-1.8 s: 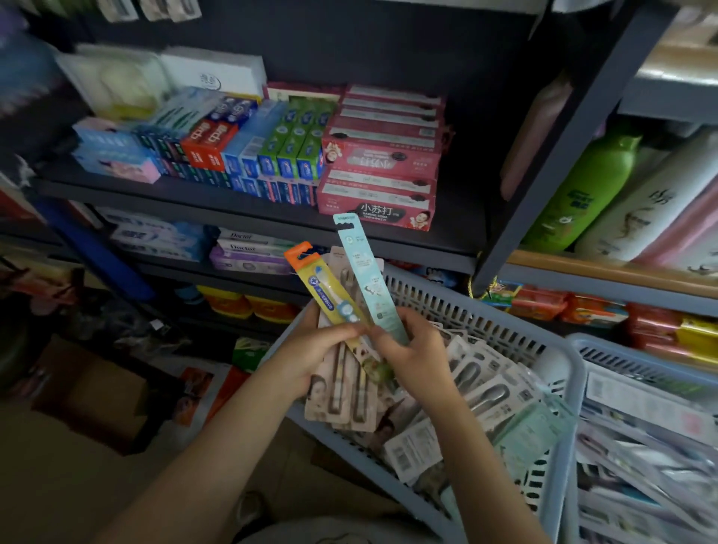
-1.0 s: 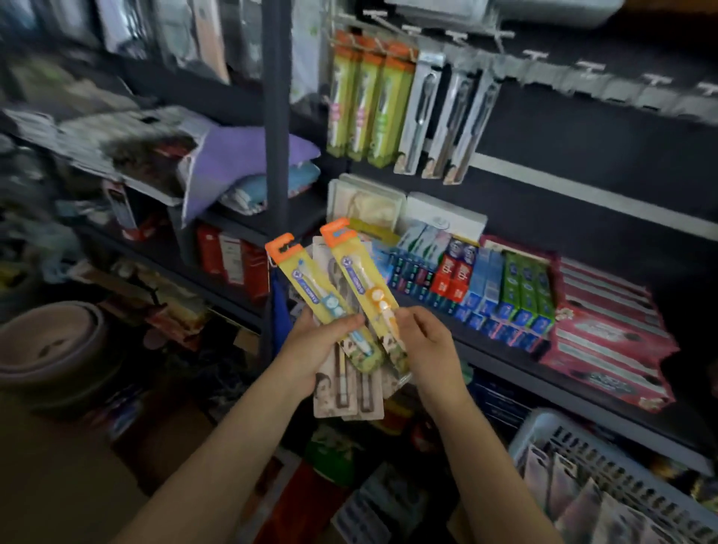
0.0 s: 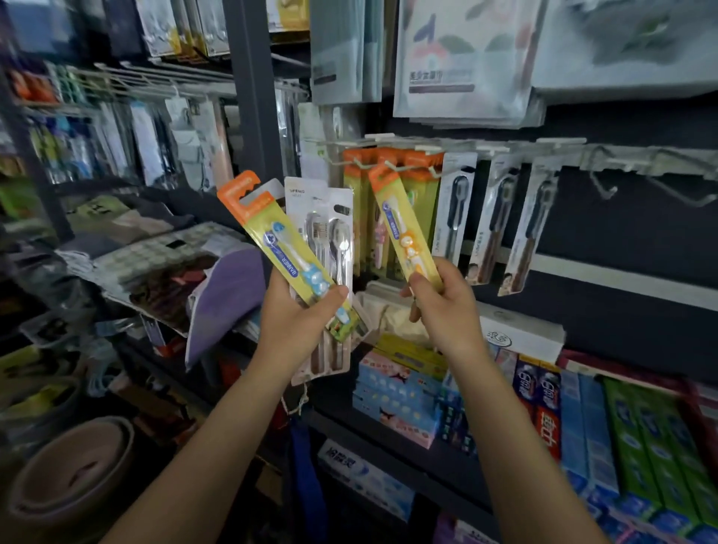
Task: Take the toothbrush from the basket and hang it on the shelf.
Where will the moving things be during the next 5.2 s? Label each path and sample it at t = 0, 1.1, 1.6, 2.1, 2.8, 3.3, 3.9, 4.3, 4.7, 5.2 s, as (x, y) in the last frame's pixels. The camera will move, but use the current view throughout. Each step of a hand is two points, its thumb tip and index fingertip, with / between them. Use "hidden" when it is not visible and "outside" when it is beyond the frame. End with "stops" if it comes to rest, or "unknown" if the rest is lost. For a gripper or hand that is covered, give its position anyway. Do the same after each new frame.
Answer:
yellow pack with orange child's toothbrush: (406, 232) (386, 220) stops
yellow pack with blue child's toothbrush: (291, 256) (256, 270) (258, 258) (340, 221) (347, 232) (342, 227) (362, 210) stops
white toothbrush pack: (341, 258) (312, 278) (321, 278) (299, 289) (274, 261) (276, 265) (291, 282) (342, 293) (422, 280) (420, 251)
white pack with green toothbrush: hidden hidden hidden (211, 220) (178, 209) (184, 213) (201, 225) (278, 319) (340, 330) (348, 323)
white pack with brown toothbrush: (313, 247) (295, 250) (305, 293) (281, 288) (254, 262) (259, 268) (271, 285) (271, 285) (329, 277) (333, 272)
left hand: (343, 289)/(319, 260) (321, 301)/(305, 275) (337, 312)/(319, 271) (313, 314)/(300, 280) (288, 278)/(271, 254) (292, 284)/(273, 260) (302, 298)/(295, 269) (301, 292)/(298, 278) (356, 288)/(353, 275) (360, 279)/(355, 263)
right hand: (415, 272)/(408, 262) (386, 308)/(397, 326) (330, 316)/(344, 309) (354, 292)/(354, 295) (363, 276)/(361, 280) (350, 273)/(342, 294) (283, 324)/(307, 311) (355, 305)/(353, 293) (431, 290)/(428, 286) (421, 262)/(422, 265)

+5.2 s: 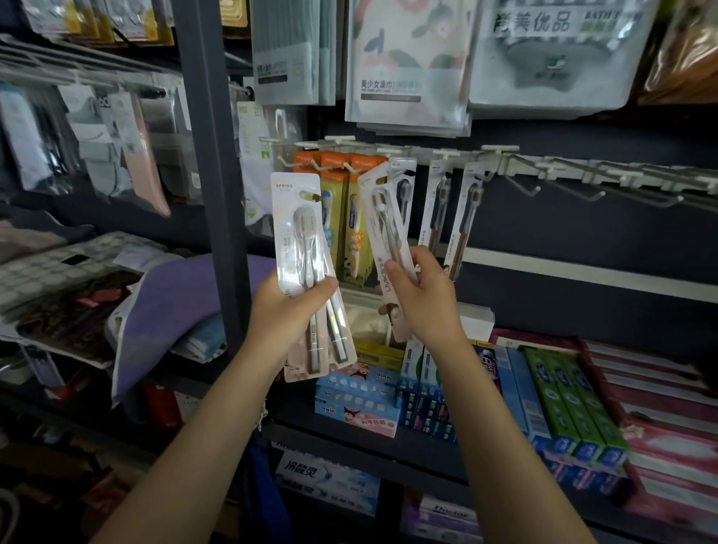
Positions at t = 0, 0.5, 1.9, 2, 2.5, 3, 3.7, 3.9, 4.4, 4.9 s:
white toothbrush pack: (389, 247) (387, 244) (398, 217) stops
white pack with green toothbrush: (335, 320) (337, 319) (407, 284) (413, 272) (427, 248) (440, 239) (435, 224) (441, 215) stops
white pack with brown toothbrush: (302, 274) (305, 279) (331, 291) (333, 293) (347, 284) (363, 277) (374, 291) (389, 297) (477, 289) (491, 257)
left hand: (330, 279)/(324, 263) (332, 283)/(326, 269) (360, 292)/(361, 294) (360, 292)/(362, 298) (372, 284)/(375, 289) (386, 277)/(387, 280) (374, 284)/(384, 285) (390, 292)/(396, 287) (465, 287)/(469, 290) (468, 270)/(476, 255)
right hand: (387, 258)/(387, 261) (376, 307)/(375, 307) (405, 305)/(397, 305) (413, 299)/(405, 293) (424, 263)/(421, 279) (436, 268)/(438, 297) (425, 271)/(414, 292) (428, 287)/(420, 310) (465, 305)/(461, 304) (483, 267)/(477, 261)

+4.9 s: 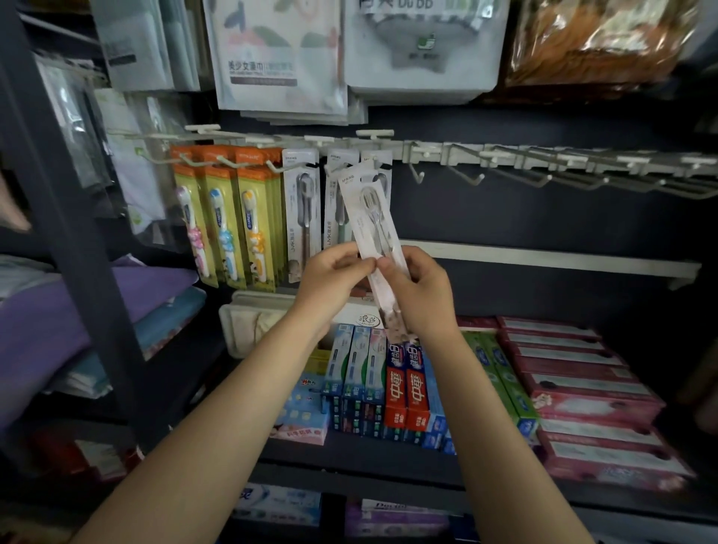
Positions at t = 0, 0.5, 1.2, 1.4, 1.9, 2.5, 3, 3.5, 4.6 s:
white pack with brown toothbrush: (379, 249) (386, 225) (390, 225) (379, 223) (380, 208) (385, 242) stops
left hand: (371, 264)/(378, 248) (385, 248)/(390, 240) (389, 264)/(390, 264) (374, 275)/(373, 275) (367, 261)/(364, 267) (348, 460)/(341, 445) outside outside outside
right hand: (384, 259)/(379, 254) (395, 245)/(393, 242) (397, 273)/(391, 283) (383, 284)/(375, 296) (375, 268)/(367, 284) (380, 470)/(389, 467) outside outside outside

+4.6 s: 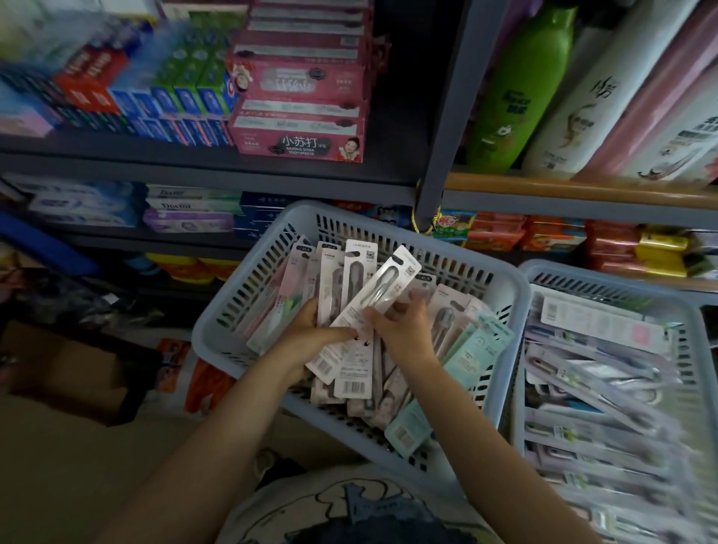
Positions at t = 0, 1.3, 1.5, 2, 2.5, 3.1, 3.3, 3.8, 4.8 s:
white pack with green toothbrush: (365, 312) outside outside outside outside outside outside outside outside
white toothbrush pack, pale green brush: (357, 337) (17, 280) outside outside outside outside outside outside outside
white toothbrush pack, grey-green brush: (329, 297) outside outside outside outside outside outside outside outside
left hand: (358, 334)/(344, 303) outside outside outside outside outside outside outside outside
right hand: (367, 308)/(392, 296) (33, 232)/(42, 257) outside outside outside outside outside outside outside

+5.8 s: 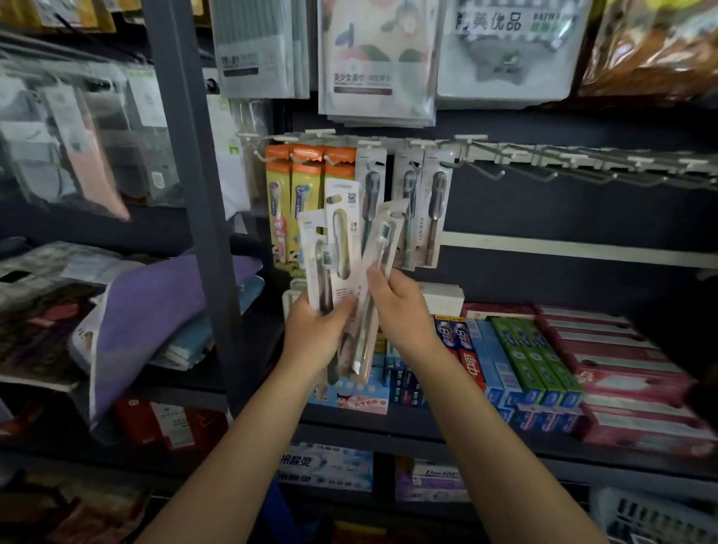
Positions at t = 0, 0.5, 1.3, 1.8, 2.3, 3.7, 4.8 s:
white pack with green toothbrush: (375, 286) (415, 238) (410, 227) (408, 212) (416, 202) stops
white toothbrush pack, pale green brush: (343, 247) (347, 252) (364, 267) (368, 269) (390, 264) (466, 242) (448, 214)
white toothbrush pack, grey-green brush: (317, 280) (309, 257) (329, 276) (331, 279) (348, 294) (413, 288) (399, 284)
left hand: (352, 292)/(350, 278) (348, 277)/(341, 258) (361, 291)/(357, 273) (364, 292)/(359, 278) (385, 289)/(375, 275) (445, 275)/(440, 264) (419, 263)/(420, 255)
right hand: (371, 269)/(370, 298) (414, 224)/(414, 245) (404, 276)/(403, 292) (403, 260)/(403, 280) (385, 314)/(397, 323) (471, 286)/(465, 278) (441, 262)/(427, 278)

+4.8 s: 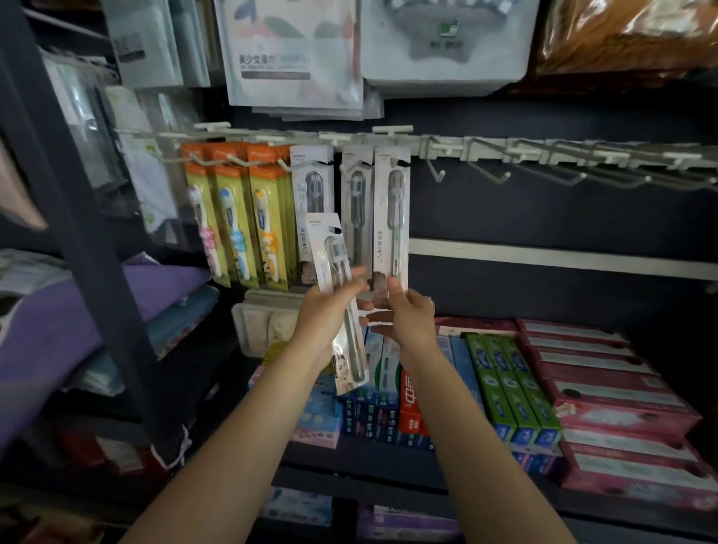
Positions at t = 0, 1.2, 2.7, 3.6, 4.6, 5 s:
white toothbrush pack, grey-green brush: (339, 303) (300, 282) (309, 238) (313, 222) hidden hidden
left hand: (362, 279)/(365, 269) (292, 288)/(291, 281) (306, 282)/(304, 254) (307, 282)/(306, 288) outside outside
right hand: (393, 277)/(380, 293) (309, 334)/(301, 327) (329, 309)/(321, 310) (319, 293)/(312, 313) outside outside

